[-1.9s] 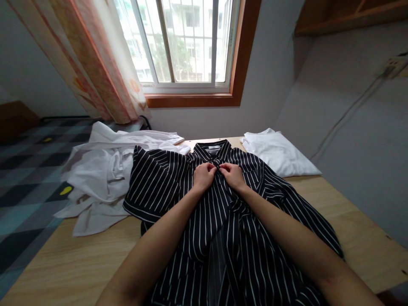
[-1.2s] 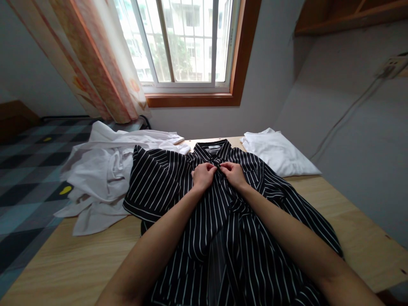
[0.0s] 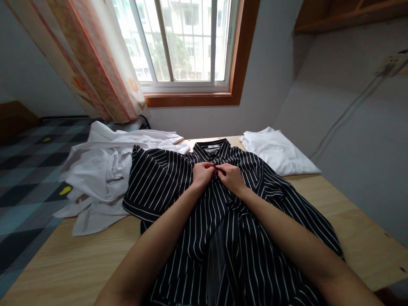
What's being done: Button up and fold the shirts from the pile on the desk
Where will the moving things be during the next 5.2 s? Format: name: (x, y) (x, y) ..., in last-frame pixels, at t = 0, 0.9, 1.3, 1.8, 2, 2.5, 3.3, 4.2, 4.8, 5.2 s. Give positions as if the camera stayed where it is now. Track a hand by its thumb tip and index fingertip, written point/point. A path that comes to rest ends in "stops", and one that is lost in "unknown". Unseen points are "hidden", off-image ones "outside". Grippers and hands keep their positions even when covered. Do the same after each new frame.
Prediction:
left hand: (214, 169)/(216, 166) (215, 168)/(211, 165) (215, 167)/(213, 166) (217, 167)/(213, 166) (215, 167)/(213, 166) (211, 168)/(215, 162) (209, 162)/(212, 154) (215, 245)/(220, 234) (201, 222)/(199, 226) (205, 242)/(214, 235)
right hand: (219, 171)/(213, 168) (221, 167)/(216, 166) (221, 167)/(218, 168) (219, 169)/(219, 173) (220, 167)/(219, 169) (226, 164)/(224, 161) (222, 160)/(225, 152) (223, 178)/(217, 176) (266, 235)/(266, 237) (273, 265)/(259, 250)

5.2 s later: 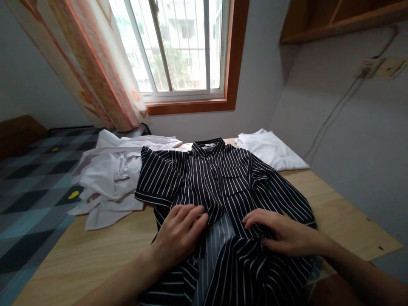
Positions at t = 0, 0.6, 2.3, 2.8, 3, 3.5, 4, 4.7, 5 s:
black shirt with white pinstripes: (222, 211) (218, 209) (222, 199) (219, 204) (218, 205) (216, 200) stops
left hand: (201, 226)/(210, 221) (180, 157)/(174, 151) (206, 236)/(199, 240) outside (210, 179)/(209, 180) (198, 165)/(202, 163) (207, 171)/(208, 170) (208, 166)/(208, 167) (209, 164)/(209, 168)
right hand: (261, 243)/(248, 233) (236, 153)/(240, 144) (260, 241)/(264, 242) (286, 295)/(258, 272) (234, 186)/(231, 181) (211, 169)/(211, 167) (217, 166)/(214, 166) (213, 160)/(212, 163) (211, 163)/(210, 165)

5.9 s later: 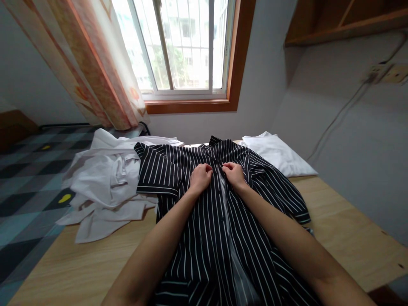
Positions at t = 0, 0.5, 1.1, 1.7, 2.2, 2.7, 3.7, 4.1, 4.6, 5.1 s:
right hand: (222, 167)/(220, 166) (217, 171)/(215, 170) (215, 172)/(214, 171) (218, 170)/(214, 170) (216, 173)/(214, 173) (216, 174)/(214, 175) (216, 172)/(214, 172) (216, 172)/(213, 171) (217, 170)/(216, 171) (217, 169)/(217, 171)

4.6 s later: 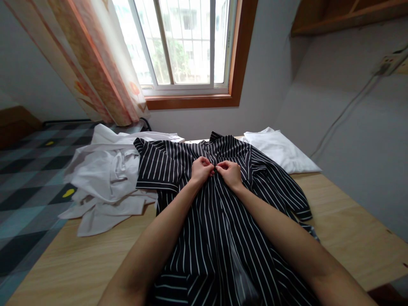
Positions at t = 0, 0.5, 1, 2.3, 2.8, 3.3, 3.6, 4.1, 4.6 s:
left hand: (214, 167)/(209, 164) (215, 166)/(211, 163) (209, 168)/(212, 162) (214, 198)/(205, 176) (209, 185)/(208, 172) (208, 174)/(211, 173) (211, 178)/(214, 178) (215, 178)/(214, 180) (213, 172)/(213, 175)
right hand: (217, 166)/(216, 167) (217, 166)/(217, 167) (222, 165)/(219, 165) (218, 200)/(215, 184) (221, 178)/(223, 175) (219, 177)/(218, 176) (217, 176)/(220, 174) (222, 173)/(221, 176) (218, 174)/(217, 172)

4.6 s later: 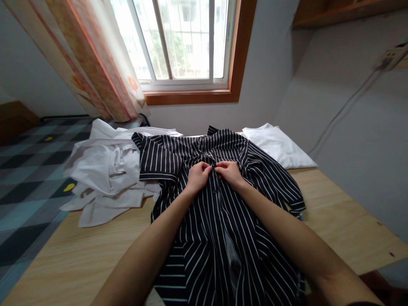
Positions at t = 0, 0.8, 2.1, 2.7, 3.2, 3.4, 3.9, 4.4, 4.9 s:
left hand: (210, 167)/(210, 170) (210, 169)/(211, 171) (210, 168)/(213, 169) (210, 167)/(209, 165) (209, 167)/(211, 165) (212, 170)/(213, 167) (203, 169)/(203, 160) unknown
right hand: (215, 169)/(214, 167) (215, 171)/(214, 168) (213, 170)/(212, 171) (213, 171)/(212, 171) (212, 167)/(213, 169) (213, 166)/(215, 168) (245, 153)/(254, 141) (271, 126)/(268, 124) (231, 178)/(228, 164)

